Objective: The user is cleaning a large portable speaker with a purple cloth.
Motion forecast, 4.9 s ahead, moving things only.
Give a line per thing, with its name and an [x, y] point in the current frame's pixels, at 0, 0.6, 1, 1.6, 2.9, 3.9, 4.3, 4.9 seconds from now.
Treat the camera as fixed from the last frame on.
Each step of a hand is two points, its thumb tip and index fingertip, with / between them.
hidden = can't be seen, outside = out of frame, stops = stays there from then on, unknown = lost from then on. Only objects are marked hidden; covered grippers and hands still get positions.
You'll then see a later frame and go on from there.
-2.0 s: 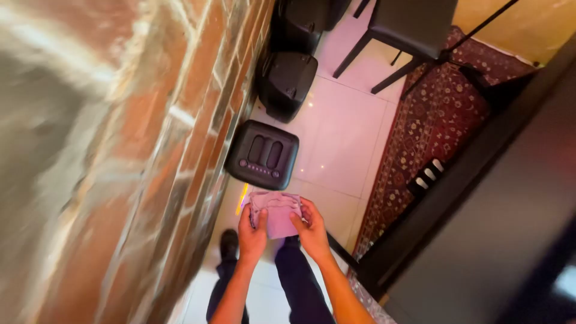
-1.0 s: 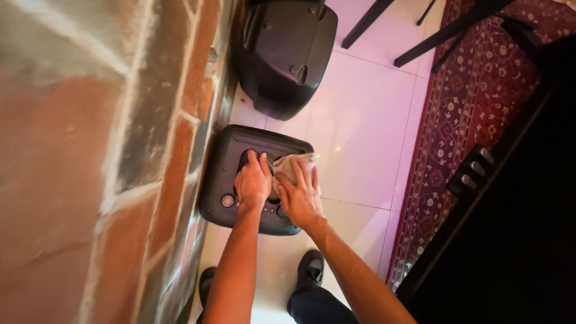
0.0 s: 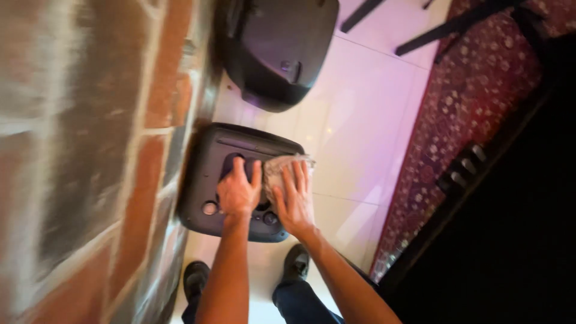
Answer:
purple cleaning cloth: [287, 176] [254, 142] [250, 138] [292, 159] [344, 196] [338, 166] [302, 145] [338, 169]
black portable speaker with top handle and knobs: [243, 183] [243, 181] [244, 182] [243, 180] [298, 200] [290, 199] [292, 200] [291, 195]
left hand: [257, 163]/[242, 162] [254, 168]/[242, 164] [259, 180]/[243, 167] [265, 163]/[239, 164] [317, 186]/[292, 186] [304, 195]/[290, 199] [306, 191]/[296, 193] [303, 182]/[295, 198]
right hand: [277, 188]/[285, 168] [242, 146]/[238, 128] [234, 147]/[236, 126] [292, 154]/[300, 142] [344, 195]/[358, 183] [320, 169]/[320, 150] [281, 154]/[278, 138] [328, 165]/[329, 157]

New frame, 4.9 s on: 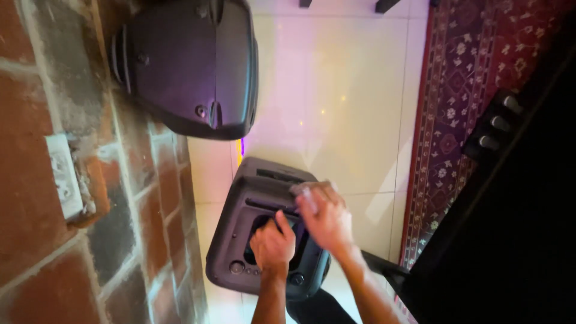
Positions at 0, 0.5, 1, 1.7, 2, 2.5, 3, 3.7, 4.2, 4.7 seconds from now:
purple cleaning cloth: [311, 196] [309, 173] [309, 179] [250, 183] [322, 207] [318, 249] [320, 239] [314, 275] [327, 227] [325, 188]
black portable speaker with top handle and knobs: [269, 231] [272, 223] [272, 225] [272, 229] [273, 231] [273, 231] [270, 234] [272, 233] [270, 238] [288, 231]
left hand: [281, 212]/[278, 228] [285, 213]/[278, 232] [284, 214]/[277, 233] [292, 226]/[284, 231] [281, 208]/[278, 227] [281, 205]/[275, 220] [286, 211]/[272, 219] [287, 245]/[283, 222] [326, 239]/[337, 213] [328, 241]/[341, 212]
right hand: [297, 196]/[299, 183] [303, 167]/[298, 166] [308, 172]/[300, 174] [230, 197]/[230, 180] [310, 211]/[319, 195] [308, 257]/[310, 239] [310, 249]/[308, 231] [307, 282]/[322, 261] [327, 232]/[326, 220] [329, 190]/[316, 184]

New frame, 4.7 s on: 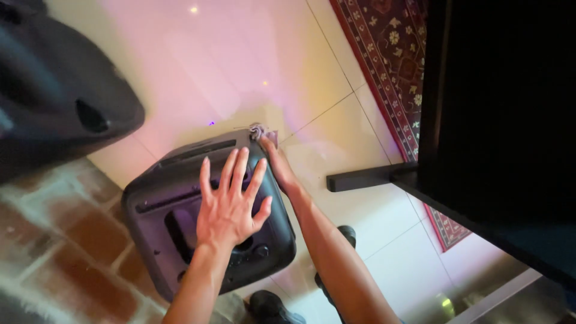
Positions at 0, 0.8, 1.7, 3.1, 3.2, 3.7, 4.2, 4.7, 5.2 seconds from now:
purple cleaning cloth: [264, 137] [287, 193] [282, 183] [288, 172] [294, 187] outside outside [152, 285] [222, 270]
black portable speaker with top handle and knobs: [209, 216] [209, 205] [212, 208] [208, 214] [209, 216] [196, 234] [196, 234] [196, 234] [239, 217]
left hand: [270, 198]/[264, 157] [269, 195]/[266, 156] [268, 196]/[265, 158] [284, 203]/[268, 167] [283, 208]/[264, 173] outside outside [163, 285]/[133, 278] [236, 284]/[202, 263]
right hand: [266, 137]/[256, 138] [290, 204]/[285, 190] [281, 183]/[272, 181] [288, 176]/[275, 169] [298, 197]/[292, 182] [281, 312]/[257, 289] [168, 323]/[158, 309] [190, 256]/[185, 239] [240, 221]/[248, 200]

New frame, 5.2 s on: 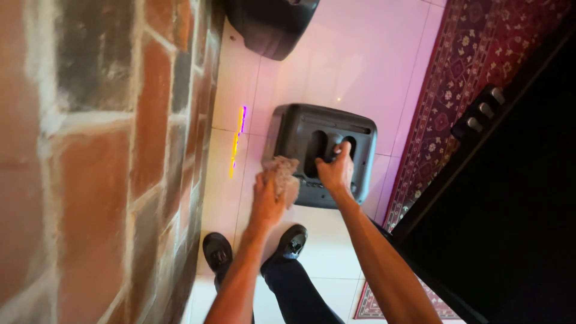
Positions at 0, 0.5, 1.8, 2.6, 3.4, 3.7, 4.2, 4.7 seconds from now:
purple cleaning cloth: [282, 178] [303, 135] [308, 112] [289, 134] [297, 167] [288, 169] [279, 146] [294, 128]
black portable speaker with top handle and knobs: [321, 156] [339, 157] [336, 142] [329, 148] [331, 157] [327, 159] [325, 154] [331, 137]
left hand: [282, 193]/[274, 165] [307, 138]/[293, 123] [310, 119]/[306, 105] [291, 140]/[291, 136] [299, 175]/[293, 158] [292, 175]/[286, 161] [281, 149]/[276, 139] [297, 136]/[296, 123]
right hand: [320, 158]/[339, 150] [327, 120]/[329, 111] [323, 123]/[322, 108] [307, 143]/[297, 131] [299, 148]/[293, 135] [294, 161]/[291, 157] [295, 158]/[294, 160] [311, 106]/[311, 108]

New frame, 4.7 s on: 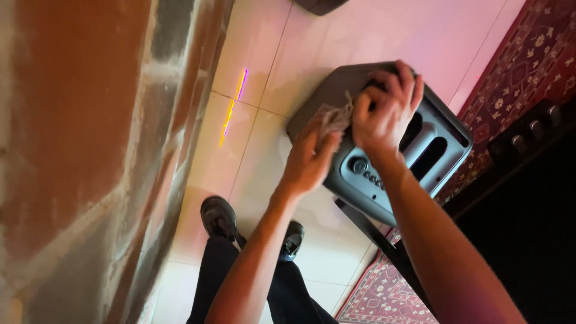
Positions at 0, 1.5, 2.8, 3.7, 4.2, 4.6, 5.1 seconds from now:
purple cleaning cloth: [332, 121] [320, 114] [308, 146] [346, 70] [311, 71] [303, 72] [334, 121]
black portable speaker with top handle and knobs: [381, 141] [388, 131] [392, 137] [407, 117] [403, 107] [401, 103] [398, 115]
left hand: [336, 133]/[335, 113] [322, 126]/[324, 105] [314, 154]/[309, 145] [354, 88]/[345, 59] [315, 79]/[316, 61] [303, 74]/[305, 61] [339, 127]/[325, 107]
right hand: [364, 93]/[361, 96] [343, 111]/[344, 107] [349, 108]/[351, 101] [388, 71]/[400, 56] [372, 52]/[374, 49] [385, 48]/[379, 48] [377, 48]/[380, 56]

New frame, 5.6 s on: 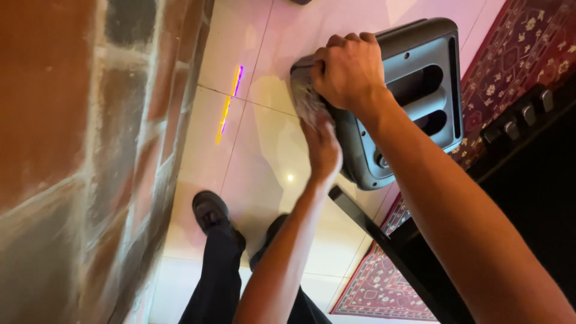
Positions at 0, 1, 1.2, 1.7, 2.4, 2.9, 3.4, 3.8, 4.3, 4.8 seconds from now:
purple cleaning cloth: [307, 97] [296, 97] [313, 127] [324, 142] [295, 102] [323, 111] [312, 112] [297, 104] [327, 154] [310, 129]
black portable speaker with top handle and knobs: [378, 102] [383, 99] [384, 104] [384, 102] [375, 98] [389, 112] [388, 112] [384, 106] [389, 111] [386, 111]
left hand: [322, 111]/[308, 96] [298, 102]/[293, 90] [315, 130]/[308, 114] [332, 152]/[321, 129] [300, 109]/[290, 97] [325, 130]/[318, 107] [316, 123]/[319, 110] [299, 110]/[297, 100] [336, 177]/[315, 150] [316, 145]/[310, 128]
right hand: [318, 67]/[324, 66] [317, 73]/[323, 75] [316, 75]/[321, 70] [346, 159]/[378, 120] [344, 145]/[360, 113] [348, 134]/[373, 107] [342, 130]/[377, 104] [340, 128]/[376, 100] [360, 114]/[386, 98] [328, 148]/[336, 122]

